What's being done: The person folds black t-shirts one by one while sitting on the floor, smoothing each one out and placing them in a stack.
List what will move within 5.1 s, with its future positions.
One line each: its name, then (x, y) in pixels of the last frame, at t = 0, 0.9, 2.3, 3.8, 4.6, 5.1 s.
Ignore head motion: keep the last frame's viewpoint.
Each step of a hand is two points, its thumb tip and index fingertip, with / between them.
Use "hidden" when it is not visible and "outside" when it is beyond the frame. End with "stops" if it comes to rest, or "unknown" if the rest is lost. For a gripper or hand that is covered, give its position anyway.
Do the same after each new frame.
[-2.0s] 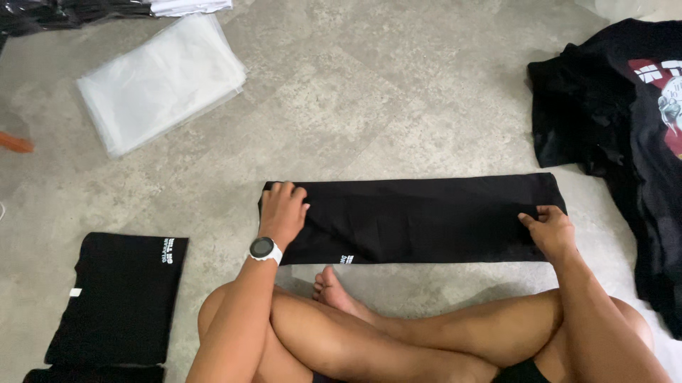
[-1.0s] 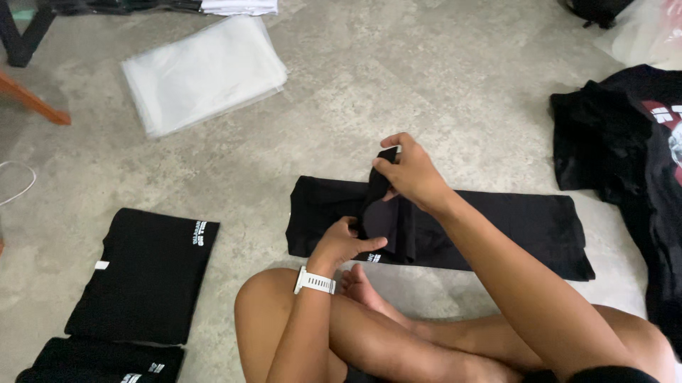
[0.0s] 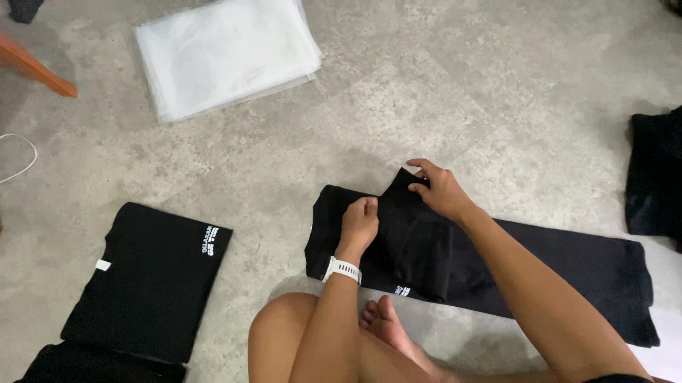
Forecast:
black t-shirt with small white chest logo: (469, 262) (478, 264) (483, 259) (481, 262) (472, 256) (443, 254)
left hand: (373, 201)/(377, 203) (364, 215)/(355, 203) (410, 228)/(388, 197) (470, 312)/(466, 269) (477, 318)/(470, 273) (482, 302)/(473, 284)
right hand: (412, 188)/(408, 165) (388, 254)/(397, 231) (567, 259)/(587, 240) (637, 276)/(640, 281) (618, 260)/(626, 251) (505, 269)/(517, 242)

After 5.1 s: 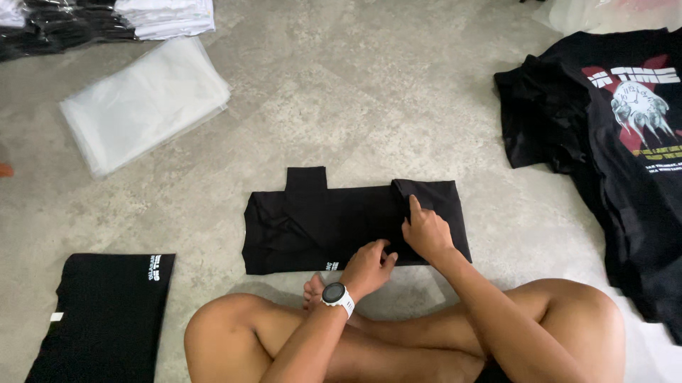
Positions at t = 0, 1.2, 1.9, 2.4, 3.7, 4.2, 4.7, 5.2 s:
black t-shirt with small white chest logo: (357, 226) (348, 227) (343, 230) (336, 232) (393, 236) (398, 244) stops
left hand: (395, 256)/(389, 245) (379, 257)/(362, 240) (367, 185)/(361, 189) (388, 206)/(374, 185) (349, 213)/(347, 235) (354, 233)/(352, 232) (347, 227)/(343, 228) (367, 256)/(342, 237)
right hand: (407, 223)/(414, 199) (411, 205)/(419, 180) (402, 213)/(411, 187) (425, 223)/(445, 219) (352, 273)/(367, 244) (396, 303)/(398, 257) (421, 290)/(404, 283) (431, 282)/(417, 273)

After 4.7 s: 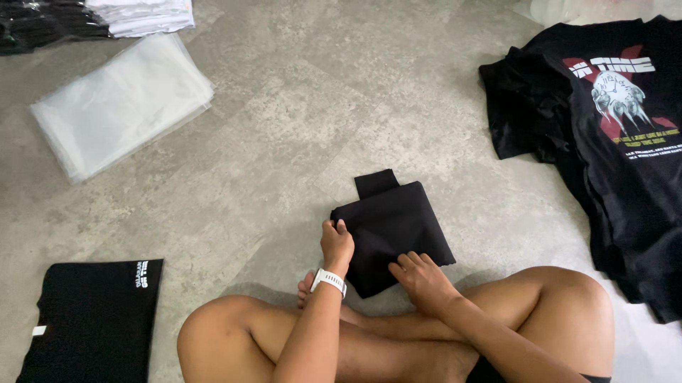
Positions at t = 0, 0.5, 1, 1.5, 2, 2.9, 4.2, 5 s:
black t-shirt with small white chest logo: (391, 235) (391, 236) (393, 238) (393, 244) (398, 235) (372, 221) stops
left hand: (338, 221)/(334, 222) (359, 249)/(334, 231) (384, 248)/(362, 221) (369, 245)/(357, 229) (346, 231)/(335, 226) (322, 198)/(297, 197) (347, 225)/(348, 218) (333, 201)/(324, 201)
right hand: (413, 281)/(397, 274) (423, 272)/(409, 264) (377, 236)/(385, 203) (392, 241)/(389, 213) (378, 283)/(369, 265) (422, 210)/(429, 190) (400, 222)/(400, 201) (401, 241)/(418, 245)

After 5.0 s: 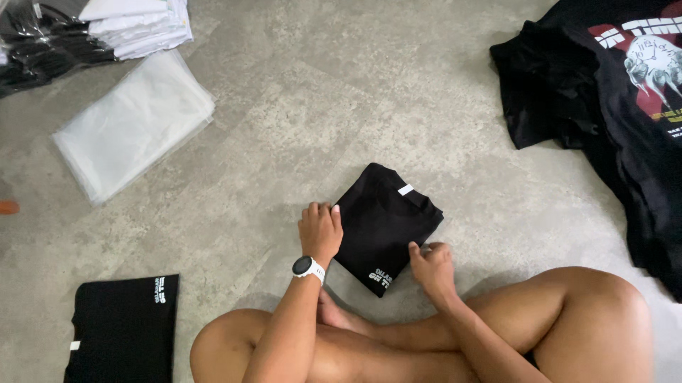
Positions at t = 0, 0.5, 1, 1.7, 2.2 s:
black t-shirt with small white chest logo: (383, 227) (384, 230) (296, 254) outside outside
left hand: (338, 208)/(330, 209) (345, 231)/(330, 239) (234, 271)/(242, 270) outside outside
right hand: (412, 244)/(431, 247) (400, 231)/(415, 236) (322, 251)/(317, 225) outside outside

